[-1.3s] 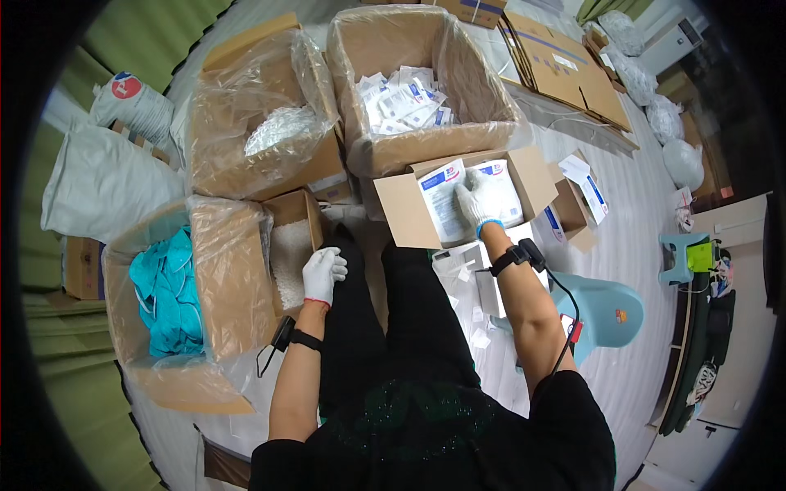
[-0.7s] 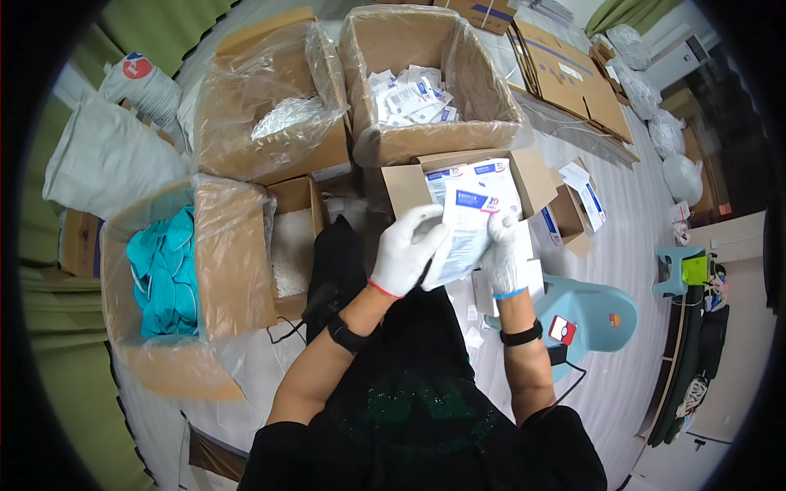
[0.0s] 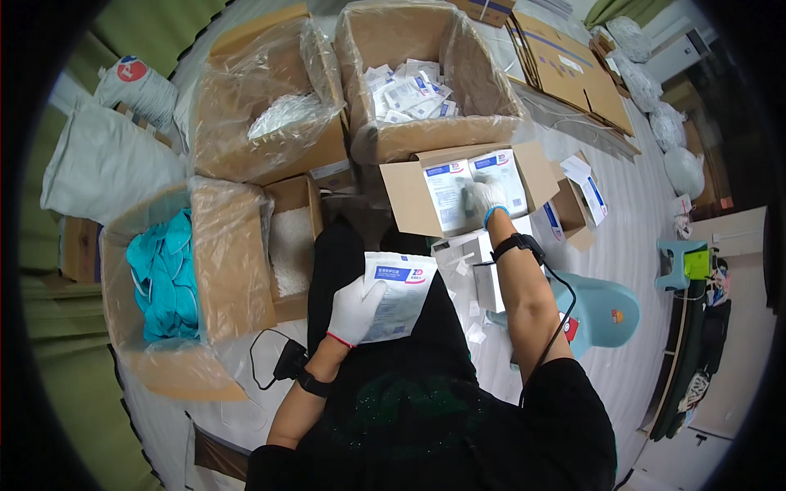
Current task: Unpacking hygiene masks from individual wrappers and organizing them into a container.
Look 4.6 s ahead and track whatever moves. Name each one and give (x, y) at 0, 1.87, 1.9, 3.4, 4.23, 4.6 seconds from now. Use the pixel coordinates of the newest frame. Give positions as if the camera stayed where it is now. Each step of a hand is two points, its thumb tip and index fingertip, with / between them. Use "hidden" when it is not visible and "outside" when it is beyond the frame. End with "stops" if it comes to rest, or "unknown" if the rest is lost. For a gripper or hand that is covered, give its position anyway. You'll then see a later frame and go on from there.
white and blue mask wrappers: (395, 296) (432, 324) (432, 322) (451, 312) (441, 292) (451, 297)
left hand: (381, 284)/(381, 281) (445, 301)/(430, 300) (444, 299)/(430, 298) (460, 344)/(452, 341) (395, 277)/(401, 276) (411, 307)/(418, 300)
right hand: (467, 187)/(470, 187) (443, 292)/(455, 291) (444, 289)/(457, 289) (453, 246)/(453, 257) (478, 287)/(469, 282) (478, 284)/(471, 275)

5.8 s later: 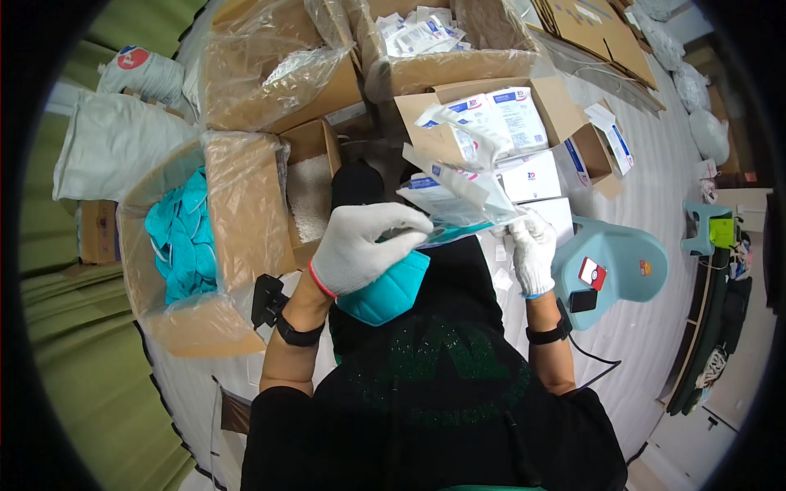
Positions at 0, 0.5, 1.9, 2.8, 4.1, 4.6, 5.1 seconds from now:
teal folded masks: (386, 290) (394, 279) (372, 161) (368, 163) (372, 170) (364, 177) (395, 207)
bunch of white elastic straps: hidden hidden (377, 207) (380, 231) (399, 199) (398, 247) (445, 264)
left hand: (413, 234)/(421, 224) (423, 234)/(413, 221) (308, 151)/(344, 150) (337, 144)/(346, 144) (338, 148)/(367, 146) (320, 140)/(318, 159) (403, 177)/(402, 199)
right hand: (512, 218)/(505, 207) (504, 221)/(498, 226) (379, 187)/(377, 174) (385, 202)/(370, 203) (422, 157)/(408, 168) (417, 196)/(419, 227) (426, 197)/(418, 177)

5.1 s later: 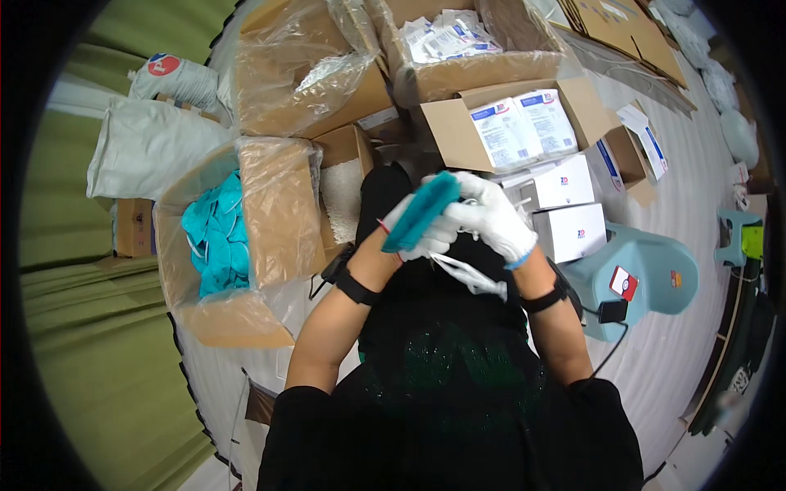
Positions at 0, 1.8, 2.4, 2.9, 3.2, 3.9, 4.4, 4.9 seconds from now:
teal folded masks: (421, 212) (374, 187) (202, 248) hidden hidden hidden hidden hidden
bunch of white elastic straps: (468, 270) (552, 275) (540, 245) (537, 201) (542, 204) (528, 220) (507, 287) (609, 271)
left hand: (430, 183)/(428, 204) (330, 170)/(343, 184) (205, 247)/(215, 234) (485, 210)/(499, 167) (511, 209)/(526, 195) (503, 239)/(497, 259) (489, 271)/(471, 289) (339, 235)/(330, 250)
right hand: (450, 203)/(445, 183) (547, 257)/(545, 271) (566, 209)/(558, 220) (559, 145)/(563, 179) (562, 150)/(563, 180) (536, 196)/(529, 201) (515, 269)/(516, 289) (621, 227)/(611, 255)

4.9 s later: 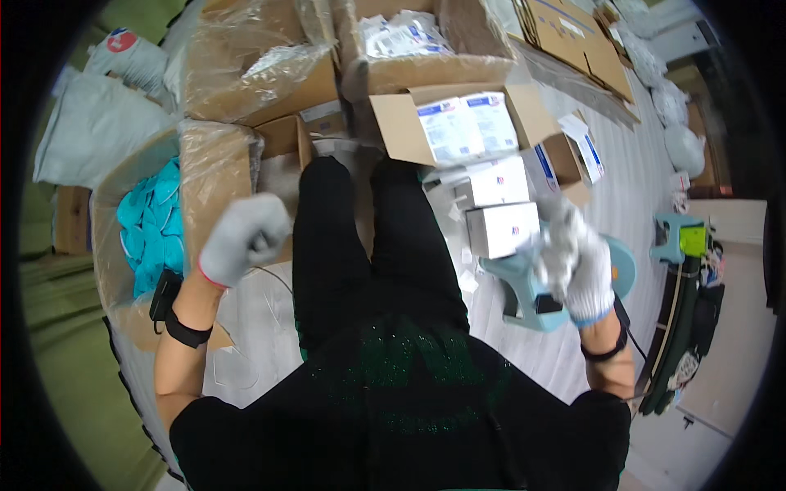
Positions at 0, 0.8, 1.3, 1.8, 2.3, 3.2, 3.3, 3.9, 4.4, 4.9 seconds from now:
bunch of white elastic straps: (551, 252) (461, 220) (458, 209) (443, 207) (456, 218) (488, 252) (509, 244) (450, 227) stops
left hand: (276, 226)/(268, 243) (432, 231)/(434, 220) (418, 212)/(414, 238) (443, 238)/(432, 255) (438, 243)/(435, 258) (315, 238)/(296, 253) (258, 201)/(250, 223) (434, 211)/(433, 232) (443, 224)/(440, 212) (437, 232)/(429, 223)
right hand: (561, 211)/(553, 237) (479, 183)/(465, 187) (474, 186)/(465, 181) (474, 179)/(457, 177) (472, 190)/(461, 190) (493, 222)/(482, 237) (508, 216)/(500, 225) (443, 200)/(439, 220) (464, 185)/(442, 209) (452, 193)/(443, 225)

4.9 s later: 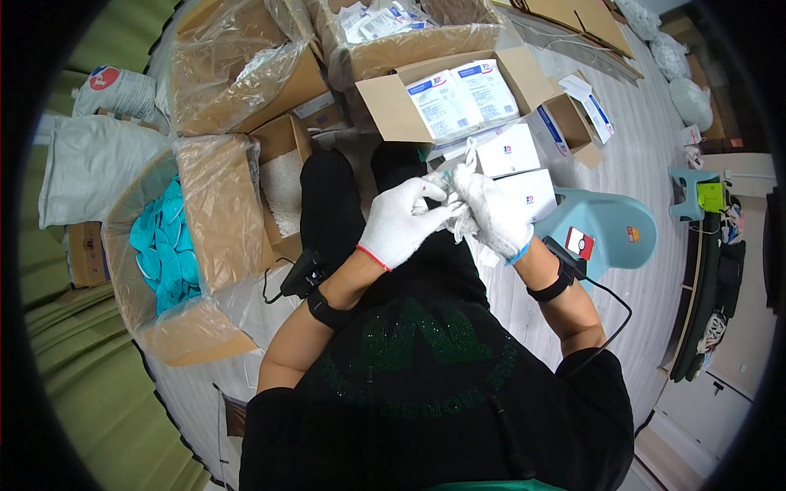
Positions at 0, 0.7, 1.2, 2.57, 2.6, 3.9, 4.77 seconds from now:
bunch of white elastic straps: (457, 200) (459, 191) (464, 193) (416, 212) (415, 209) (408, 180) (327, 145)
left hand: (445, 211)/(436, 203) (441, 206)/(441, 226) (450, 217)/(449, 226) (406, 213)/(405, 200) (406, 210)/(402, 199) (325, 175)/(313, 153) (332, 132)/(339, 151)
right hand: (456, 168)/(451, 203) (478, 152)/(443, 160) (483, 150)/(456, 157) (416, 219)/(429, 214) (416, 216)/(430, 214) (416, 143)/(397, 153) (380, 208)/(367, 187)

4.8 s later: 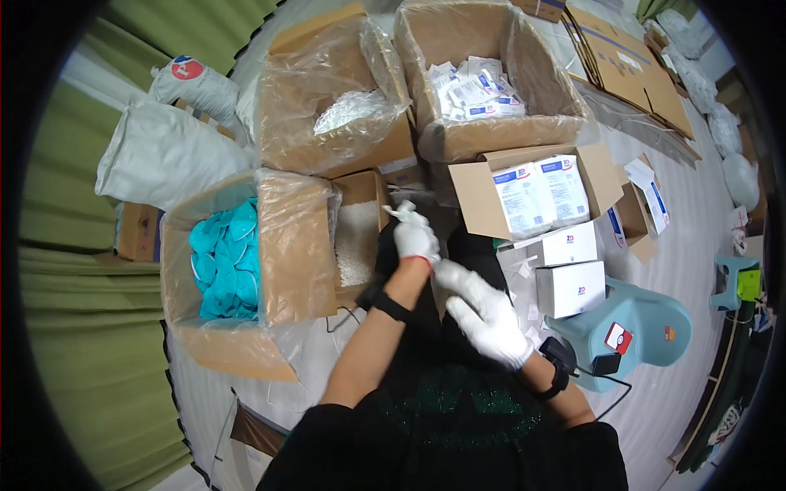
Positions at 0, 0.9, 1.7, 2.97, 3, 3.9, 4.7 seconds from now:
white and blue mask wrappers: (522, 198) (509, 195) (506, 193) (484, 277) (485, 284) (473, 321) (475, 319)
left hand: (412, 205)/(416, 225) (373, 227)/(380, 223) (415, 270)/(422, 267) (477, 258)/(488, 221) (477, 264)/(490, 221) (481, 288)/(471, 288) (489, 281)/(486, 271)
right hand: (453, 302)/(444, 280) (522, 181)/(530, 177) (519, 183)/(531, 178) (513, 246)/(510, 222) (510, 246)/(504, 224) (483, 274)/(489, 277) (504, 272)/(504, 276)

